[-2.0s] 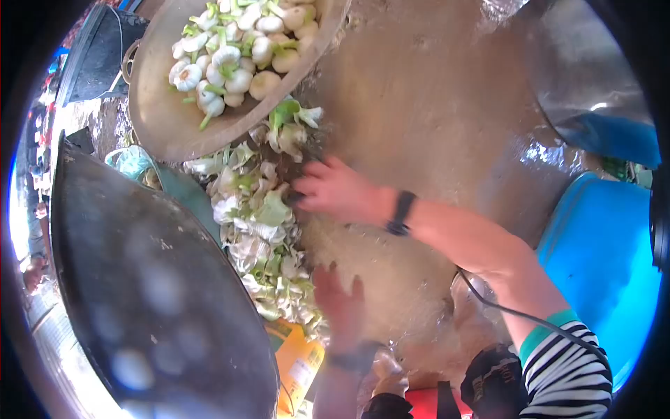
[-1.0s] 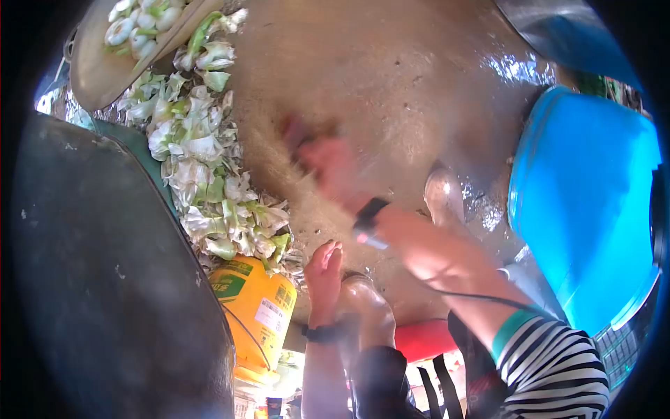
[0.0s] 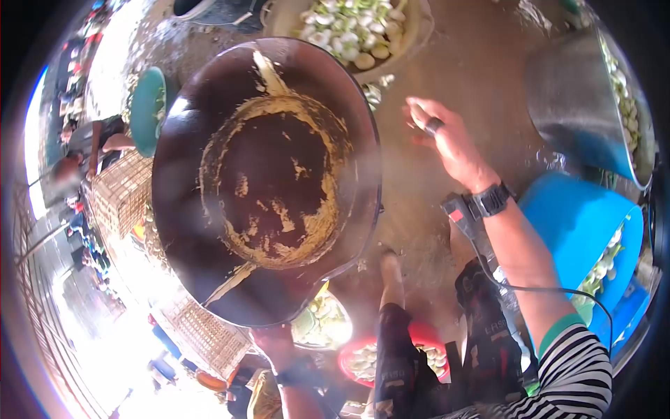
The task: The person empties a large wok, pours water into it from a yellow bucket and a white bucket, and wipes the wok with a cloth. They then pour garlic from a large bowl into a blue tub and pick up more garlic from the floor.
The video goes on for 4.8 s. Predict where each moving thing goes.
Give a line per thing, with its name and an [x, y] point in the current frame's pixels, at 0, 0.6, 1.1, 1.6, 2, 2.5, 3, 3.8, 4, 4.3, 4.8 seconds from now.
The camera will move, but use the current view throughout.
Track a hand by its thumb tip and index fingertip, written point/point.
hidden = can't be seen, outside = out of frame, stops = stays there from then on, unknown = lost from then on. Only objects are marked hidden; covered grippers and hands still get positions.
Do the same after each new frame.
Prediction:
large dark wok: [269, 183] [278, 182] [345, 216] [463, 198] [453, 181] [449, 164] [447, 158] [458, 161] stops
yellow plastic bucket: [315, 257] [315, 257] [315, 257] [315, 257] [315, 257] [315, 257] [311, 256] [342, 286] [406, 304] [441, 319] [452, 323]
left hand: [248, 321]/[258, 307] [210, 297]/[218, 291] [257, 348]/[248, 342] [363, 276]/[358, 250] [385, 265]/[373, 242] [392, 252]/[387, 252] [315, 289]/[321, 283] [312, 363]/[305, 339] [383, 387]/[384, 366] [440, 379]/[446, 364] [462, 368]/[472, 351]
right hand: [416, 116]/[409, 111] [343, 80]/[347, 88] [517, 171]/[517, 170] [597, 186]/[594, 183] [564, 191]/[565, 188] [539, 186]/[547, 175] [448, 280]/[447, 267] [402, 386]/[415, 357] [448, 391]/[454, 376] [457, 390]/[461, 383] [453, 392]/[460, 384]

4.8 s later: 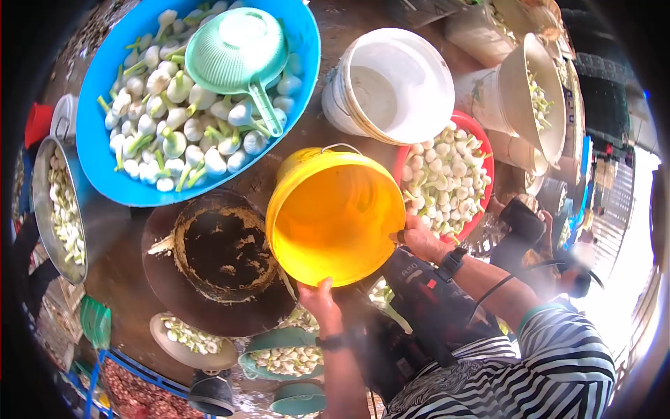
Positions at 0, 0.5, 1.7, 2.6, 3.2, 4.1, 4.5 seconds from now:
yellow plastic bucket: [335, 217] [404, 218] [560, 87] hidden hidden hidden [561, 95]
left hand: [329, 280]/[311, 268] [372, 300]/[356, 280] [327, 313]/[320, 308] [367, 397]/[368, 392] [383, 399]/[380, 394] [257, 398]/[258, 397] [230, 373]/[233, 373]
right hand: [392, 236]/[383, 224] [483, 265]/[475, 243] [550, 118]/[551, 115] [372, 341]/[365, 337] [294, 331]/[298, 338] [189, 355]/[191, 358] [169, 335]/[170, 335]

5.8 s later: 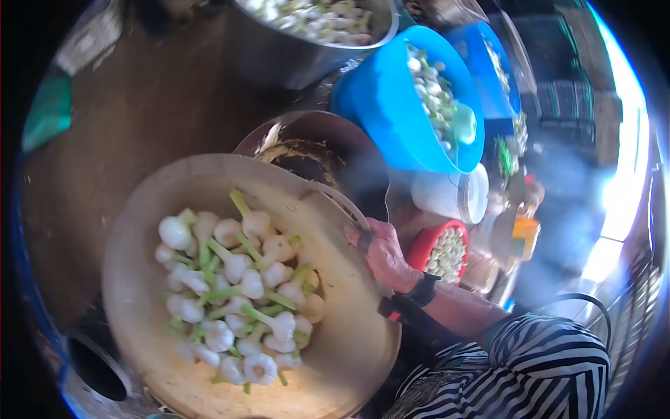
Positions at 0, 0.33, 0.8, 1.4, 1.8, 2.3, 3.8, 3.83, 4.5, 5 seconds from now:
beige two-handled metal basin: [251, 291] [409, 315] [519, 247] [534, 256] [530, 230] [554, 171] [557, 105] [557, 106] [540, 155] [505, 155]
batch of peeled garlic bulbs: [239, 293] [425, 310] [536, 240] [544, 246] [539, 219] [565, 164] hidden hidden hidden hidden
left hand: outside/[260, 418] outside [553, 298]/[548, 289] [570, 245]/[563, 237] [556, 212]/[552, 207] [558, 156]/[553, 152] [534, 102]/[533, 106] [533, 104]/[532, 109] [546, 156]/[543, 149] [556, 235]/[552, 227]
right hand: [350, 232]/[350, 240] [504, 262]/[503, 268] [562, 260]/[560, 259] [551, 278]/[550, 273] [550, 256]/[548, 250] [583, 188]/[579, 187] [586, 100]/[585, 97] [588, 104]/[587, 101] [591, 179]/[587, 175] [589, 160]/[582, 152]

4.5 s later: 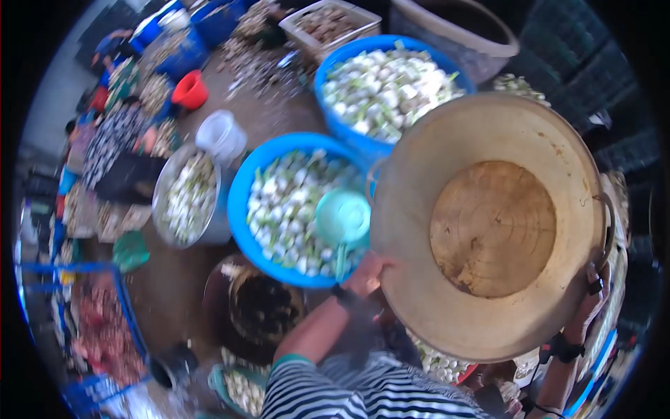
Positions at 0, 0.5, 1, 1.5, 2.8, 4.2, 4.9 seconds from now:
beige two-handled metal basin: [488, 226] [352, 261] [240, 321] [189, 331] stops
white plastic bucket: [429, 273] [429, 273] [429, 273] [429, 273] [429, 273] [463, 249] [483, 180]
left hand: [400, 264]/[404, 249] [296, 374]/[293, 364] [240, 388]/[235, 387] [206, 373]/[210, 374] [389, 301]/[384, 297] [400, 281]/[405, 289] [346, 277]/[362, 272]
right hand: [594, 269]/[595, 252] [460, 281]/[453, 255] [400, 395]/[405, 392] [354, 402]/[358, 401] [405, 325]/[410, 318] [471, 268]/[474, 264] [577, 122]/[566, 125]

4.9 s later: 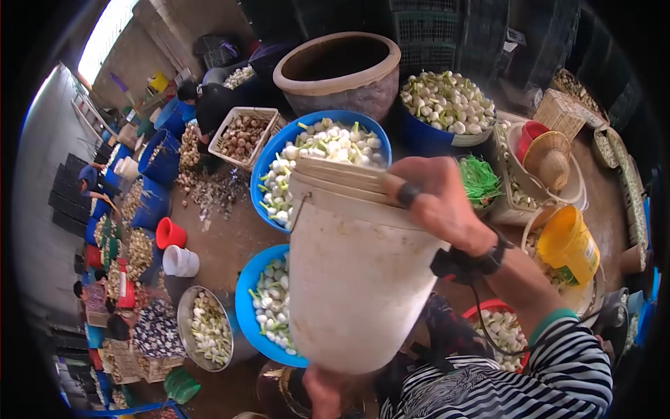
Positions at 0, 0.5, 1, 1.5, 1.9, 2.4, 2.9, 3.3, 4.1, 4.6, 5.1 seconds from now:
yellow plastic bucket: [568, 245] [568, 245] [568, 245] [568, 245] [568, 245] [568, 245] [568, 245] [569, 242] [501, 150] [340, 30] [331, 78]
white plastic bucket: [361, 264] [288, 216] [268, 167] [295, 174] [400, 182] [459, 222] [479, 236] [471, 236] stops
left hand: [313, 362]/[328, 353] [246, 311]/[234, 308] [180, 218]/[187, 233] [224, 302]/[210, 301] [353, 321]/[355, 316] [405, 312]/[405, 310] [421, 283]/[422, 285] [438, 259]/[437, 262] [400, 170]/[402, 173] [308, 47]/[309, 44] [320, 58]/[320, 60]
right hand: [389, 180]/[390, 183] [316, 132]/[317, 141] [330, 122]/[326, 128] [363, 102]/[358, 110] [425, 219]/[430, 212] [484, 247]/[484, 246] [499, 265]/[499, 263] [557, 246]/[556, 240] [523, 129]/[528, 117] [361, 7]/[365, 3] [347, 60]/[349, 62]

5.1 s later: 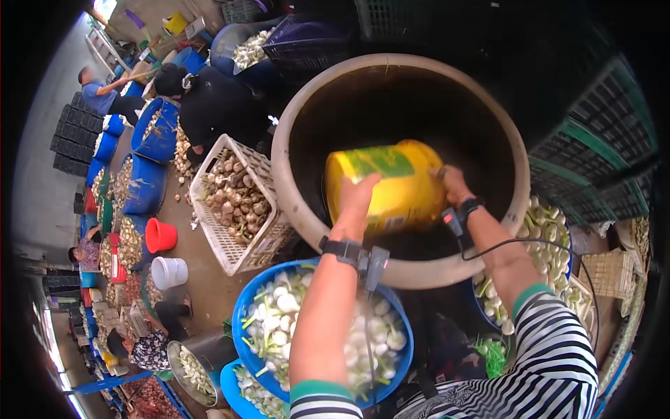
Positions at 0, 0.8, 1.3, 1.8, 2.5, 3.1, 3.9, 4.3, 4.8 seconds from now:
yellow plastic bucket: [384, 189] [404, 179] [396, 140] [326, 353] outside outside outside [257, 389] [379, 145]
left hand: [376, 175]/[373, 170] [371, 190]/[379, 206] [369, 220]/[395, 203] outside/[341, 413] outside outside outside outside [345, 188]/[369, 191]
right hand: [431, 168]/[432, 170] [423, 156]/[424, 143] [433, 149]/[413, 112] outside outside outside outside outside [407, 110]/[401, 83]

